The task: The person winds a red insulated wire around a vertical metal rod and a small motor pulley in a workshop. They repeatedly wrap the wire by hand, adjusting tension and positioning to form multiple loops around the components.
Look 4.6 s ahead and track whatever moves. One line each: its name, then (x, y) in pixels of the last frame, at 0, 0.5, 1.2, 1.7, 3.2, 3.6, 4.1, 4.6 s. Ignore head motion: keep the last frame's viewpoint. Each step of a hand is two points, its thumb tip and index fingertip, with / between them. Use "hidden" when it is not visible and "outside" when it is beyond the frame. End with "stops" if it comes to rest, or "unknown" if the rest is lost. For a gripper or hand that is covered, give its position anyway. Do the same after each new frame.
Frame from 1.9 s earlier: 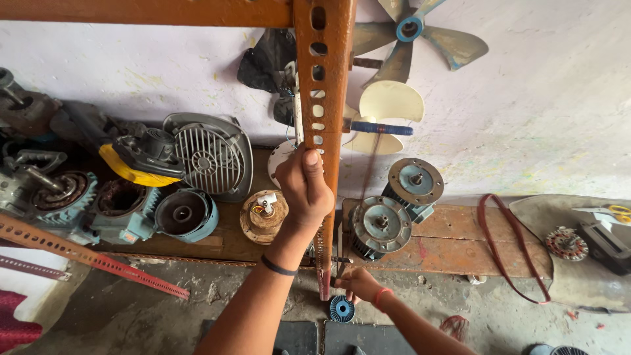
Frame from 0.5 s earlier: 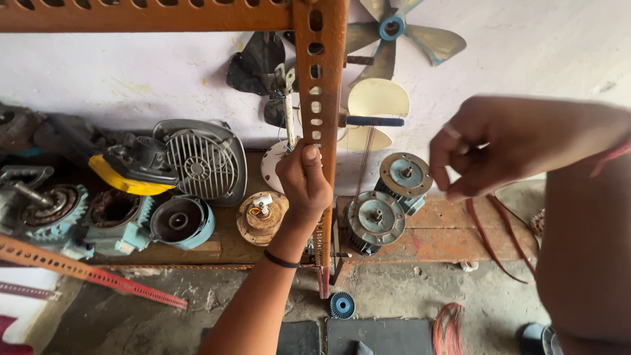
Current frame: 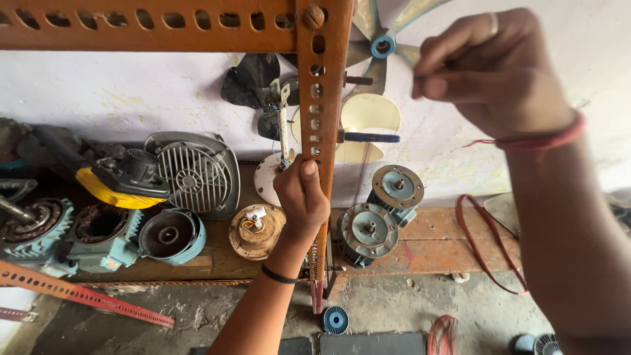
right hand: (432, 85)/(434, 78) (393, 68)/(394, 66) (345, 268)/(343, 269) (371, 264)/(361, 272) (378, 110)/(382, 107) (339, 266)/(336, 266) (375, 231)/(364, 233) (355, 210)/(352, 209)

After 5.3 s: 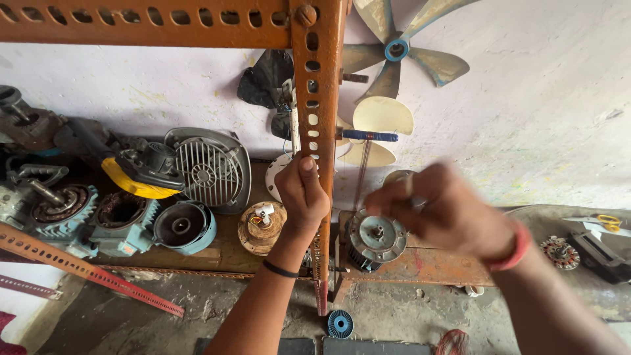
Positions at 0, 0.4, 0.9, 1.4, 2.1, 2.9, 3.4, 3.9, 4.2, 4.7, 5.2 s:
right hand: (378, 204)/(368, 204) (360, 176)/(353, 182) (335, 270)/(333, 282) (374, 109)/(371, 108) (333, 281)/(333, 288) (358, 203)/(354, 199) (346, 269)/(336, 270) (369, 140)/(367, 137) (339, 279)/(340, 283) (370, 205)/(378, 208) (349, 246)/(356, 253)

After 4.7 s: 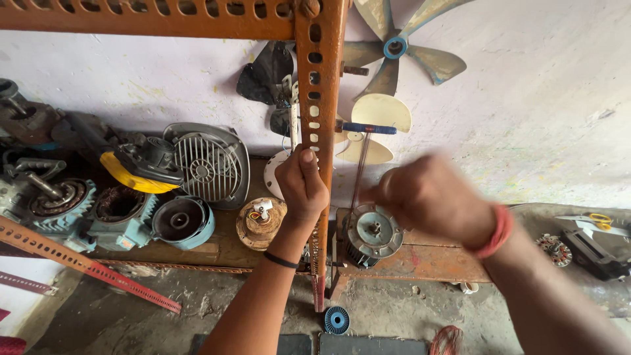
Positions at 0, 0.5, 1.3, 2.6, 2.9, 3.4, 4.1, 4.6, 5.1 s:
left hand: (306, 150)/(316, 164) (307, 150)/(315, 160) (305, 150)/(317, 161) (306, 151)/(316, 156) (305, 150)/(317, 156) (305, 154)/(316, 159) (318, 279)/(313, 270) (343, 303)/(349, 315) (367, 341)/outside
right hand: (371, 194)/(380, 197) (349, 240)/(355, 247) (380, 114)/(376, 117) (345, 248)/(344, 257) (341, 252)/(342, 257) (335, 310)/(333, 312) (364, 349)/(362, 349) outside/(340, 354) (352, 305)/(346, 314)

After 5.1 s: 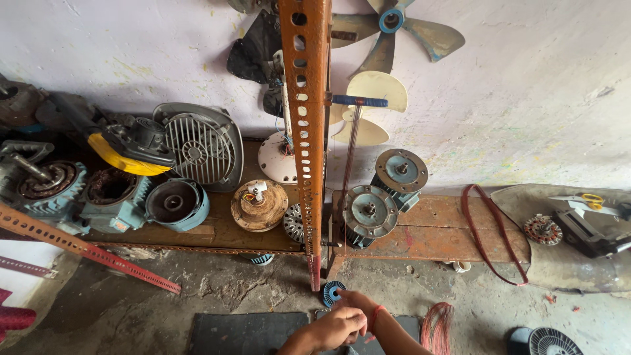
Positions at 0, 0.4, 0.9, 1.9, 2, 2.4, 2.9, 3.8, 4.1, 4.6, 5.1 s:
left hand: (361, 314)/(358, 330) (341, 291)/(339, 301) (345, 281)/(342, 297) (340, 290)/(338, 277) (341, 296)/(337, 284) (330, 294)/(326, 279) (353, 274)/(352, 263) (345, 290)/(347, 278) (349, 276)/(351, 265) (324, 278)/(328, 262) (290, 137)/(301, 129)
right hand: (347, 282)/(341, 290) (424, 273)/(422, 274) (360, 230)/(349, 234) (343, 225)/(349, 233) (340, 234)/(345, 241) (331, 259)/(329, 264) (383, 75)/(389, 73) (347, 203)/(339, 213) (370, 84)/(372, 83) (332, 252)/(329, 253) (370, 194)/(366, 201)

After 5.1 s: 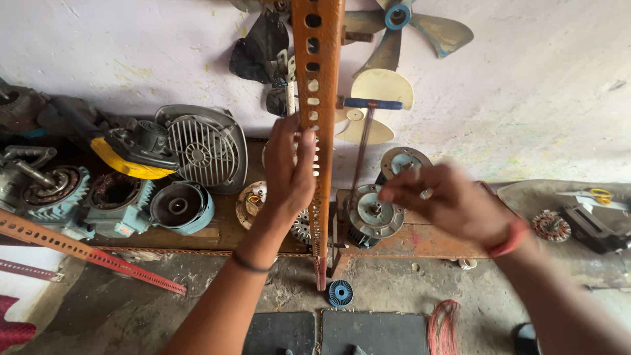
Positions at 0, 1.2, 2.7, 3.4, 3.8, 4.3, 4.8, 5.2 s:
left hand: (306, 138)/(315, 129) (306, 133)/(320, 141) (305, 133)/(315, 142) stops
right hand: (389, 195)/(385, 203) (383, 185)/(391, 189) (357, 181)/(360, 187) (357, 255)/(359, 257) (332, 252)/(328, 262) (400, 107)/(424, 115) (347, 237)/(347, 241) (346, 240)/(341, 249)

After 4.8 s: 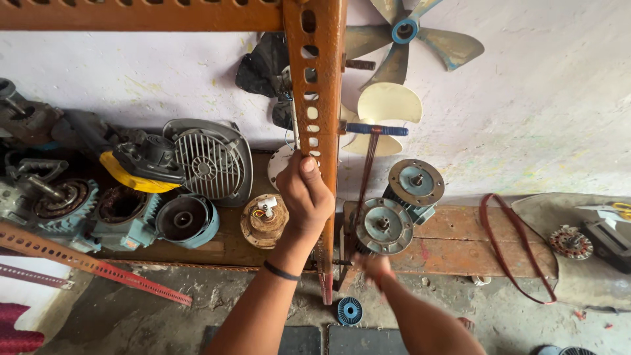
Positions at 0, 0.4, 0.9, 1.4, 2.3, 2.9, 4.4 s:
right hand: (355, 254)/(355, 258) (353, 263)/(347, 272) (381, 109)/(383, 113) (348, 293)/(349, 301) (350, 268)/(349, 268) (393, 158)/(397, 163) (350, 259)/(348, 266)

